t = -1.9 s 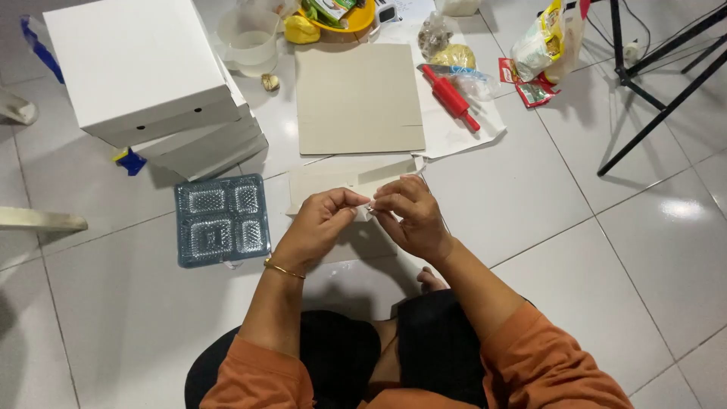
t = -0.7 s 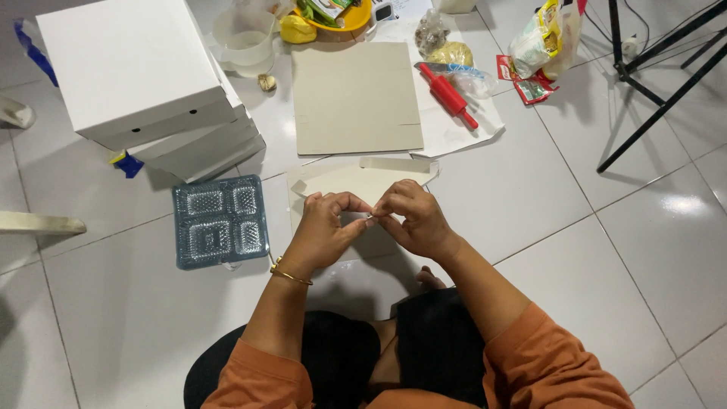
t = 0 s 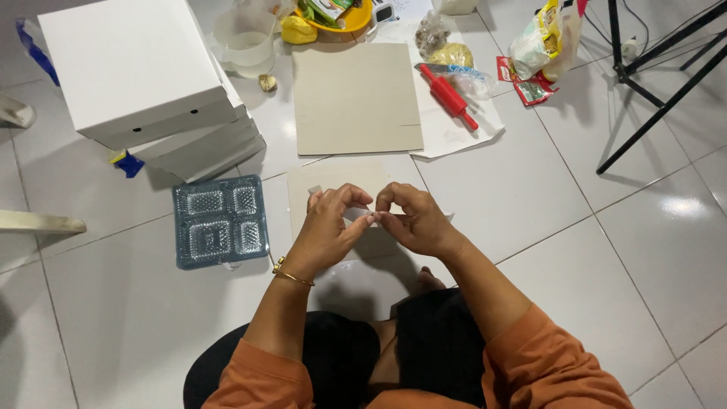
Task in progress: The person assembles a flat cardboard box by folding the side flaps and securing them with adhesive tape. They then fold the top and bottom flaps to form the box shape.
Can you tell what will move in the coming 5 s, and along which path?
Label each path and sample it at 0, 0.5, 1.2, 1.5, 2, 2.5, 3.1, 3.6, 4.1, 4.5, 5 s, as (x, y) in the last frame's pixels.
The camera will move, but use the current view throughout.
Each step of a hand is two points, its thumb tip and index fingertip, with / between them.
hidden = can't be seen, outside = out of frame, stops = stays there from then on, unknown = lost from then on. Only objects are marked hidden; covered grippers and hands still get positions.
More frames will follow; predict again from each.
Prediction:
white cardboard box lid with folded sides: (363, 210) (359, 211) (353, 204) (356, 200) (357, 198) (350, 158) (369, 161) (353, 185) (355, 198) (345, 193) (328, 194)
left hand: (371, 220)/(371, 203) (379, 227)/(363, 192) (358, 203)/(351, 172) (357, 202)/(351, 174) (356, 202)/(357, 175) (352, 192)/(356, 189) (316, 182)/(327, 173) (322, 192)/(328, 180) (355, 200)/(358, 182) (335, 190)/(339, 187) (342, 187)/(344, 187)
right hand: (379, 213)/(380, 215) (380, 209)/(378, 204) (361, 191)/(356, 174) (362, 192)/(355, 172) (363, 200)/(360, 159) (352, 203)/(353, 164) (423, 214)/(424, 150) (405, 197)/(408, 189) (365, 205)/(367, 172) (345, 208)/(358, 192) (358, 185)/(364, 185)

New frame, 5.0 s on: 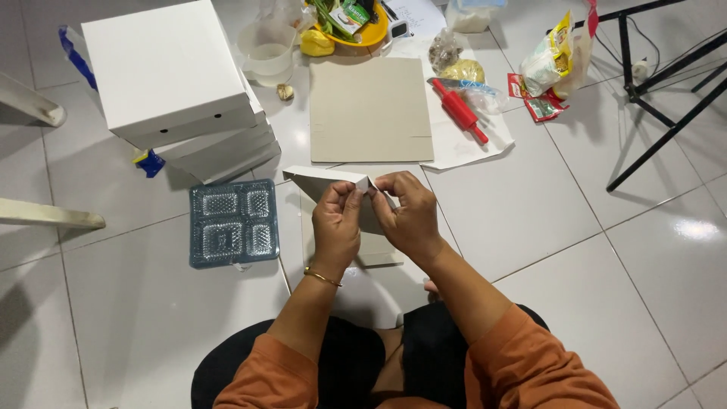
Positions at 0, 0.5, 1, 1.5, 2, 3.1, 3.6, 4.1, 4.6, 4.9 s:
white cardboard box lid with folded sides: (343, 195) (335, 191) (335, 195) (326, 199) (319, 201) (332, 202) (334, 195) (339, 192) (357, 196) (346, 165)
left hand: (357, 190)/(358, 190) (357, 190)/(359, 192) (359, 193)/(363, 195) (361, 199)/(361, 201) (361, 199)/(364, 202) (352, 195)/(353, 197) (361, 197)/(358, 197) (370, 204)/(369, 202) (356, 199)/(340, 182) (396, 224)/(392, 218)
right hand: (372, 188)/(377, 188) (367, 187)/(371, 189) (366, 191)/(372, 192) (369, 196)/(374, 194) (371, 202)/(372, 197) (365, 198)/(367, 198) (365, 205)/(376, 175) (372, 195)/(371, 182) (368, 200)/(366, 181) (380, 192)/(396, 145)

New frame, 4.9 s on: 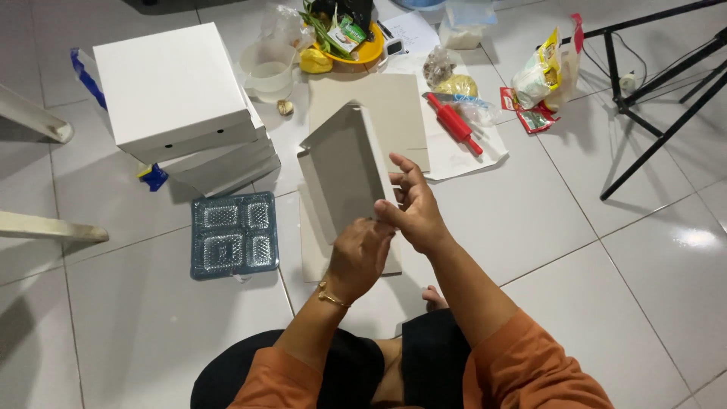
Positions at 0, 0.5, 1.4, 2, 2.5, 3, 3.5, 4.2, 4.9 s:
white cardboard box lid with folded sides: (344, 176) (341, 167) (309, 194) (290, 213) (336, 193) (329, 197) (323, 203) (329, 190) (326, 192)
left hand: (394, 233)/(390, 227) (343, 211)/(350, 188) (351, 214)/(357, 220) (363, 217)/(360, 207) (378, 225)/(373, 212) (363, 224)/(364, 224) (365, 224)/(364, 217) stops
right hand: (378, 202)/(392, 156) (396, 194)/(386, 178) (373, 212)/(376, 214) (364, 215)/(365, 201) (371, 207)/(374, 212) (375, 222)/(374, 227) (373, 218)/(378, 222) (373, 221)/(375, 220) (367, 229)/(372, 222)

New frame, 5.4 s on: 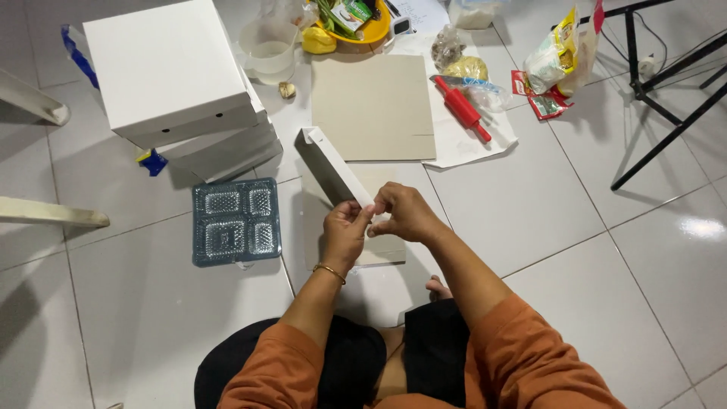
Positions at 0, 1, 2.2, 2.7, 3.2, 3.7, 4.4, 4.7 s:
white cardboard box lid with folded sides: (333, 177) (348, 196) (342, 204) (337, 211) (332, 212) (327, 208) (324, 205) (320, 199)
left hand: (373, 209)/(368, 210) (349, 190)/(354, 192) (363, 196)/(366, 198) (363, 196)/(366, 195) (363, 198)/(366, 202) (365, 200)/(368, 202) (361, 202)/(364, 204) (354, 203)/(357, 206)
right hand: (372, 234)/(382, 214) (370, 196)/(373, 193) (372, 189)/(371, 189) (369, 193)/(370, 194) (372, 192)/(372, 195) (369, 193)/(371, 195) (367, 196)/(368, 196) (363, 198)/(365, 196)

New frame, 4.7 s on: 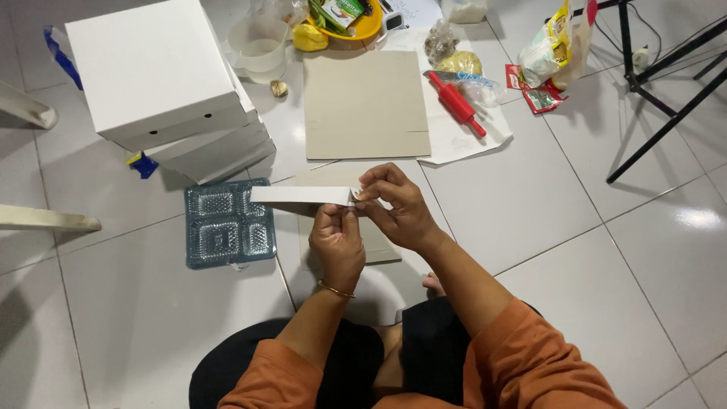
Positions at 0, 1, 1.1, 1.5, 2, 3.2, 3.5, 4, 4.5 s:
white cardboard box lid with folded sides: (315, 204) (330, 204) (328, 205) (337, 221) (368, 211) (359, 173) (349, 202) (347, 190) (293, 130)
left hand: (349, 208)/(352, 211) (346, 206)/(352, 206) (349, 208)/(353, 208) (358, 210)/(356, 209) (352, 205)/(355, 197) (312, 220)/(268, 197) (304, 226)/(282, 195) (294, 220)/(274, 194) (260, 206)/(212, 174)
right hand: (359, 203)/(361, 201) (362, 207)/(362, 208) (363, 205)/(363, 207) (362, 203)/(364, 209) (356, 207)/(367, 180) (421, 192)/(427, 161) (408, 200)/(416, 166) (401, 203)/(408, 169) (363, 159)/(359, 127)

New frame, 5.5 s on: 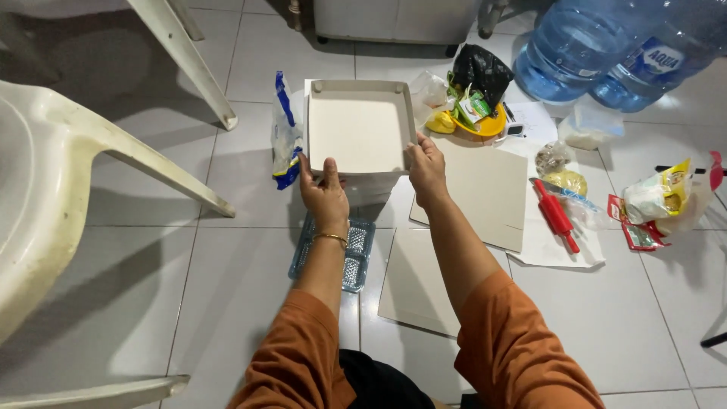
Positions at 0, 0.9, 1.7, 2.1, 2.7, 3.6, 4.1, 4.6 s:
flat beige cardboard box blank with slits: (471, 193) (482, 193) (482, 190) (481, 191) (459, 247) (444, 255) (438, 249) (436, 249)
left hand: (329, 156)/(297, 153) (433, 227)/(423, 217) (423, 218)/(412, 206) (423, 213)/(421, 213) (424, 282)/(405, 260) (407, 287)/(411, 293) (427, 291)/(410, 276) (422, 286)/(419, 255)
right hand: (413, 146)/(411, 132) (453, 240)/(456, 228) (464, 233)/(464, 226) (469, 229)/(470, 223) (465, 285)/(458, 281) (457, 303)/(456, 305) (455, 298)/(463, 288) (447, 286)/(468, 255)

